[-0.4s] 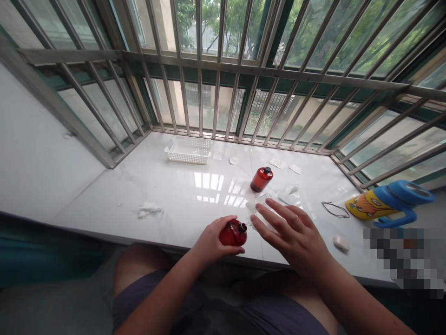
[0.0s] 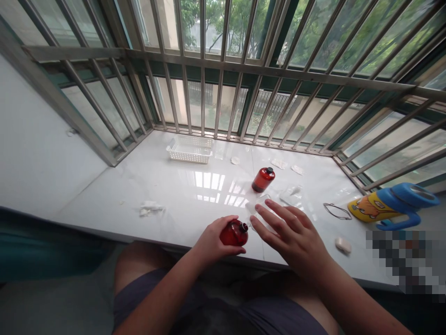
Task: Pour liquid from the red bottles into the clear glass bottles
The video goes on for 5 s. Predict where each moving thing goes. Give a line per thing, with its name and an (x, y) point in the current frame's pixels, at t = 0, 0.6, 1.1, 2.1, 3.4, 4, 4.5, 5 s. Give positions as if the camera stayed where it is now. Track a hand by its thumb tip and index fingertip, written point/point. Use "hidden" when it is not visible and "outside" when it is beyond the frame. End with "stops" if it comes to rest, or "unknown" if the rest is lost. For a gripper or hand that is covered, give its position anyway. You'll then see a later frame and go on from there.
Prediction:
red bottle: (233, 234) (229, 232) (223, 218) stops
clear square glass bottle: (256, 211) (257, 221) (263, 224) (270, 224) stops
black bottle cap: hidden (293, 222) (293, 222) (286, 213) (225, 214) stops
left hand: (245, 255)/(238, 218) (240, 250)/(232, 217) (235, 230)/(224, 207) (241, 223)/(234, 203) (235, 223)/(234, 202) (239, 227)/(234, 202) (238, 226)/(234, 202) (214, 224)/(208, 194)
right hand: (267, 229)/(251, 222) (261, 227)/(252, 215) (254, 229)/(266, 215) (282, 214)/(285, 209) (232, 219)/(225, 212) (241, 224)/(245, 207) (235, 232)/(242, 211) (251, 249)/(255, 234)

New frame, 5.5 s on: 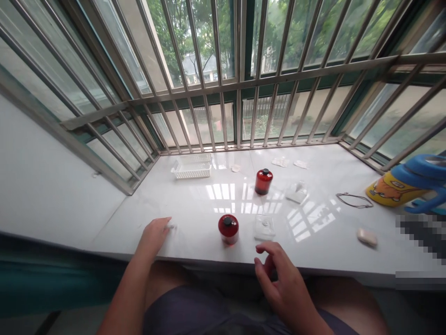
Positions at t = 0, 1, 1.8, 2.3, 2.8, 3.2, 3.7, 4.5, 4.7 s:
clear square glass bottle: (263, 228) (269, 228) (270, 234) (270, 235) (270, 235) (271, 233) (313, 225) (321, 222) (321, 222)
white pump dispenser top: (169, 225) (291, 224) (273, 229) (273, 230) (273, 229) (272, 227) (319, 219) (326, 216) (326, 216)
left hand: (167, 227)/(171, 219) (276, 244)/(262, 209) (272, 242)/(264, 212) (274, 242)/(264, 212) (273, 241)/(264, 213) (272, 239)/(265, 212) (241, 242)/(227, 219) (271, 214)/(256, 194) (271, 187)/(256, 172)
right hand: (259, 261)/(257, 250) (285, 227)/(287, 220) (270, 239)/(282, 220) (273, 240)/(287, 223) (274, 238)/(288, 224) (272, 234)/(282, 219) (316, 222)/(329, 210) (330, 218)/(339, 206) (328, 215)/(332, 204)

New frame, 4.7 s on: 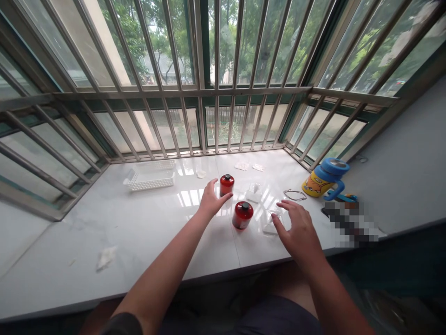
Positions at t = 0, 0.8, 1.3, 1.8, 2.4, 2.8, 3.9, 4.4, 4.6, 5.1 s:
red bottle: (242, 215) (242, 215) (242, 215) (237, 215) (230, 193) stops
red bottle: (226, 186) (172, 225) (136, 236) (137, 235) (140, 235) (144, 238) (172, 233) (181, 227) stops
clear square glass bottle: (272, 223) (272, 223) (272, 223) (272, 223) (266, 211) (263, 205) (259, 200) stops
clear square glass bottle: (254, 195) (253, 195) (200, 223) (199, 244) (199, 244) (199, 244) (223, 245) (230, 243) stops
black bottle cap: (245, 207) (245, 207) (245, 207) (245, 206) (231, 183) stops
black bottle cap: (227, 177) (168, 221) (125, 230) (127, 229) (130, 230) (135, 231) (164, 226) (176, 219) stops
white pump dispenser top: (275, 215) (275, 215) (275, 215) (275, 215) (269, 204) (266, 198) (262, 193) stops
white pump dispenser top: (256, 188) (254, 188) (198, 215) (199, 237) (199, 237) (199, 237) (225, 239) (233, 236) stops
left hand: (231, 194)/(218, 180) (180, 225)/(174, 213) (144, 230)/(133, 222) (145, 229)/(134, 221) (147, 231)/(137, 222) (148, 230)/(144, 223) (170, 225)/(173, 221) (183, 218)/(177, 216) (185, 219)/(178, 211) (184, 218)/(180, 215)
right hand: (275, 215)/(278, 205) (251, 186)/(255, 184) (204, 219)/(203, 218) (229, 222)/(235, 203) (249, 205)/(260, 192) (258, 205)/(276, 193) (217, 240)/(221, 229) (226, 234)/(238, 236) stops

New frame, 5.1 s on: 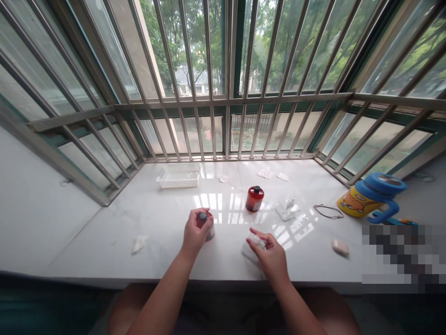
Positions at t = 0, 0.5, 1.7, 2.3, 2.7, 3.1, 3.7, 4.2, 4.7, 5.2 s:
clear square glass bottle: (252, 248) (245, 245) (243, 241) stops
white pump dispenser top: (256, 242) (248, 238) (245, 236) stops
right hand: (250, 239)/(259, 244) (242, 236)/(248, 238) (236, 241)/(245, 235) (236, 241)/(244, 233) stops

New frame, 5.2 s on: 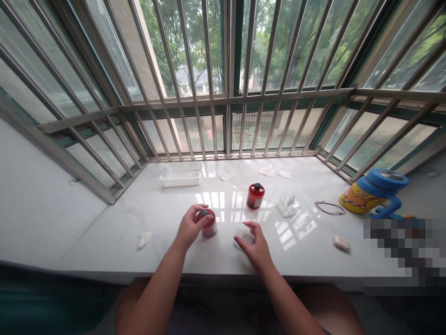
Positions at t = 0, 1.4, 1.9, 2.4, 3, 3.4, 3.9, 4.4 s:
black bottle cap: (205, 213) hidden (162, 237) stops
white pump dispenser top: (245, 231) (246, 232) (245, 231) (245, 229) (244, 225) (220, 221) (176, 232) (148, 239)
left hand: (208, 215)/(205, 212) (186, 229)/(182, 212) (214, 232)/(207, 211) (242, 244)/(242, 224) (246, 231)/(245, 222) (223, 225)/(220, 217) (147, 238)/(151, 230) (142, 244)/(148, 231)

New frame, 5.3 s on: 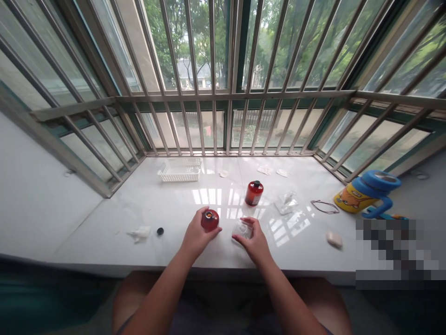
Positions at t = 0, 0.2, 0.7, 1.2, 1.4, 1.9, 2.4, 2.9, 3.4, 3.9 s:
red bottle: (210, 221) (213, 232) (228, 243) (260, 256) (273, 247) (274, 240) (272, 238) (258, 237) (252, 237) (252, 235)
clear square glass bottle: (242, 232) (242, 232) (244, 228) (244, 228) (242, 232) (241, 230) (230, 235) (227, 242) (226, 247) (226, 249)
left hand: (219, 228)/(209, 209) (223, 241)/(211, 219) (237, 254)/(224, 228) (260, 274)/(250, 232) (245, 243)/(237, 221) (243, 242)/(240, 216) (232, 249)/(223, 221) (232, 255)/(224, 229) (234, 260)/(226, 232) (235, 263)/(227, 234)
right hand: (234, 234)/(245, 220) (233, 236)/(243, 220) (231, 259)/(238, 234) (247, 264)/(263, 239) (259, 253)/(277, 235) (263, 245)/(280, 231) (257, 240)/(282, 231) (253, 244)/(263, 225) (255, 240)/(251, 225) (257, 238)/(250, 226)

